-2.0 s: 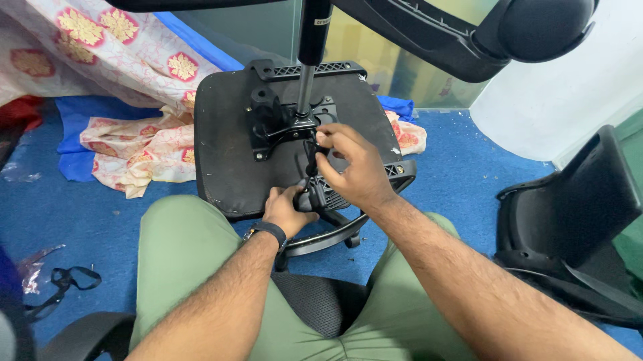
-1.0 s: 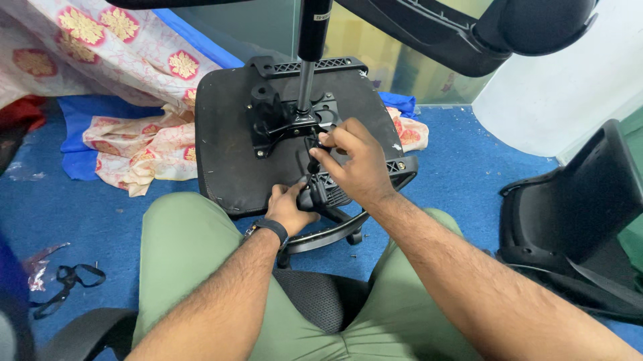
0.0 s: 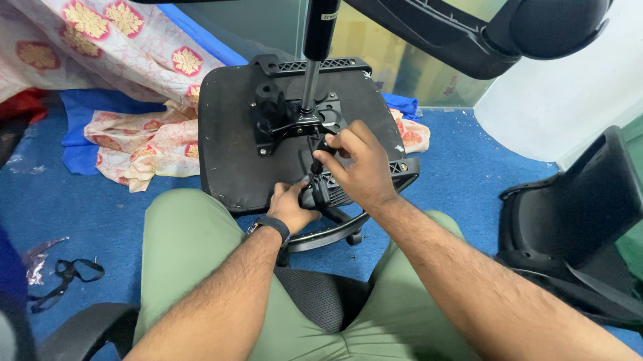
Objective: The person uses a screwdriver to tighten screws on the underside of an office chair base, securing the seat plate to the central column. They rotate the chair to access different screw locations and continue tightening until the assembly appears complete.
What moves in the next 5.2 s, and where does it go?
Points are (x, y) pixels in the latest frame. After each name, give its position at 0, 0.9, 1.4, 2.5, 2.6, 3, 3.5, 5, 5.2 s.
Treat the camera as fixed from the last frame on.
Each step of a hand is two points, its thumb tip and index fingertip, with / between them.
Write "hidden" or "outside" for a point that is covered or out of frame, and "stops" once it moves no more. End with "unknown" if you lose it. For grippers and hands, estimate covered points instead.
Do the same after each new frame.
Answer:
right hand: (318, 155)/(331, 144) (320, 153)/(333, 142) (317, 155)/(327, 145) (316, 154)/(327, 146) (318, 155)/(325, 143) (320, 155)/(330, 144) (327, 149)/(338, 142) stops

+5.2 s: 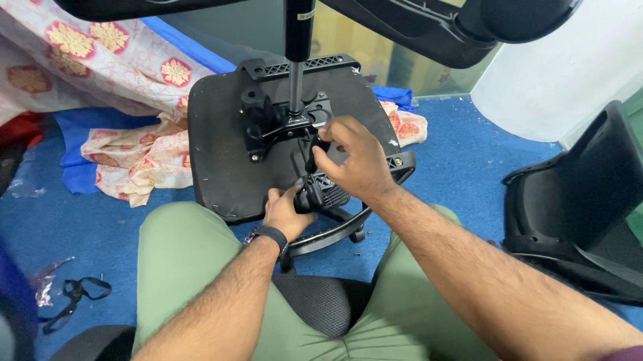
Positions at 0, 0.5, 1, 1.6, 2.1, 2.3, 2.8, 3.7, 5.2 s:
left hand: (314, 219)/(301, 186) (314, 218)/(300, 185) (308, 212)/(301, 185) (305, 200)/(299, 194) (306, 194)/(299, 193) stops
right hand: (317, 148)/(326, 138) (315, 153)/(321, 138) (310, 160)/(318, 147) (315, 165)/(323, 151) (312, 163)/(321, 150) (311, 163)/(321, 150) (310, 162)/(318, 149) (309, 161)/(316, 147) (303, 160)/(312, 149)

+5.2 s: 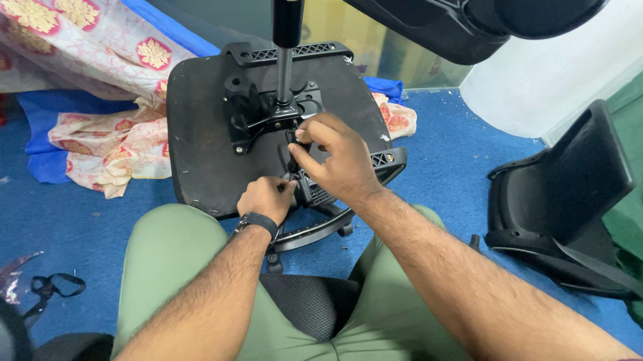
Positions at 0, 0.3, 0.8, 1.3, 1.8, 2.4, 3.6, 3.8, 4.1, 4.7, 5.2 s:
black-handled screwdriver: (295, 158) (299, 158) (295, 157) (296, 158) (297, 158) (300, 154) (290, 142) (291, 142) (292, 140) (313, 133) (315, 126)
black office chair: (278, 128) (280, 129) (278, 128) (278, 129) (277, 126) (277, 127) (279, 120) (284, 117) (286, 118) (275, 121) (286, 124)
left hand: (294, 184)/(288, 186) (295, 183)/(289, 185) (295, 183)/(288, 185) (294, 183)/(288, 186) (294, 183)/(289, 184) (294, 187)/(287, 182) (288, 203)/(285, 177) (273, 193)/(263, 173) (255, 188)/(240, 170) (202, 186)/(200, 191) (210, 191)/(206, 192)
right hand: (294, 150)/(304, 139) (295, 149)/(309, 139) (297, 150)/(304, 140) (297, 149)/(303, 136) (298, 145)/(308, 135) (307, 148)/(312, 129) (285, 142)/(290, 122) (283, 137)/(294, 122) (281, 135)/(298, 118) (302, 127)/(307, 128) (294, 142)/(297, 140)

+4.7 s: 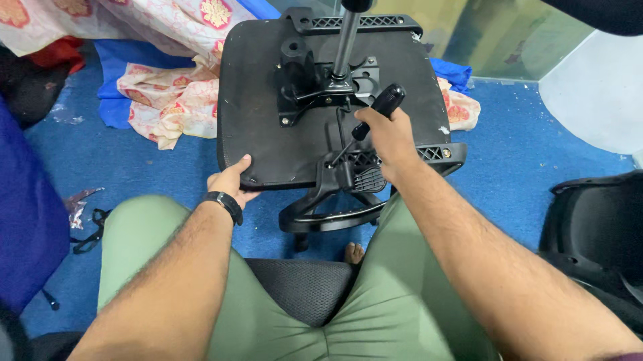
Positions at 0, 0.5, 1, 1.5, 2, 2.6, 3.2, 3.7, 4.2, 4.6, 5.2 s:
black-handled screwdriver: (368, 122) (371, 116) (342, 113) (313, 108) (304, 104) (314, 120) (329, 126) (330, 130) (319, 134) (318, 136) (324, 135)
black office chair: (331, 104) (341, 109) (312, 111) (279, 112) (272, 110) (284, 111) (273, 110) (272, 106) (261, 110) (262, 110) (266, 109)
left hand: (250, 156)/(247, 161) (256, 163)/(252, 163) (230, 178)/(228, 180) (216, 196)/(196, 211) (222, 200)/(172, 216) (294, 187)/(282, 177) (274, 188)/(271, 200) (265, 193)/(268, 200) (276, 185)/(269, 196) (275, 189)/(268, 205) (277, 186)/(269, 198)
right hand: (357, 114)/(362, 116) (346, 128)/(349, 127) (319, 129)/(318, 129) (295, 127)/(292, 123) (287, 121)/(287, 128) (305, 133)/(303, 110) (327, 116)/(320, 88) (327, 118)/(322, 92) (321, 130)/(311, 102) (309, 136)/(316, 106) (314, 127)/(323, 103)

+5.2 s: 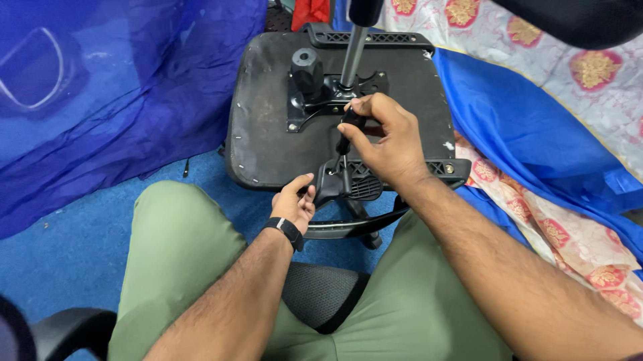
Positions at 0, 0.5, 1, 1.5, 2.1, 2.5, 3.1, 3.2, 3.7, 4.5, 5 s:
black-handled screwdriver: (346, 138) (347, 137) (341, 141) (335, 141) (337, 138) (338, 138) (358, 130) (362, 130) (396, 124) (444, 185) (403, 194)
black office chair: (340, 111) (339, 112) (335, 113) (336, 112) (336, 111) (337, 113) (342, 111) (343, 111) (337, 108) (327, 104) (337, 108)
left hand: (310, 176)/(301, 182) (306, 173)/(304, 176) (306, 172)/(300, 177) (306, 172)/(297, 180) (304, 173)/(298, 180) (304, 175)/(300, 180) (309, 182)/(308, 187) (307, 182)/(308, 188) (295, 170)/(295, 180) (252, 153)/(227, 154) (338, 185)/(288, 174)
right hand: (339, 126)/(359, 112) (346, 126)/(360, 106) (330, 132)/(353, 114) (324, 132)/(338, 116) (330, 131)/(343, 113) (327, 135)/(346, 116) (353, 122)/(370, 93) (357, 120)/(375, 92) (404, 110)/(439, 84) (427, 150)/(443, 124) (398, 169)/(408, 147)

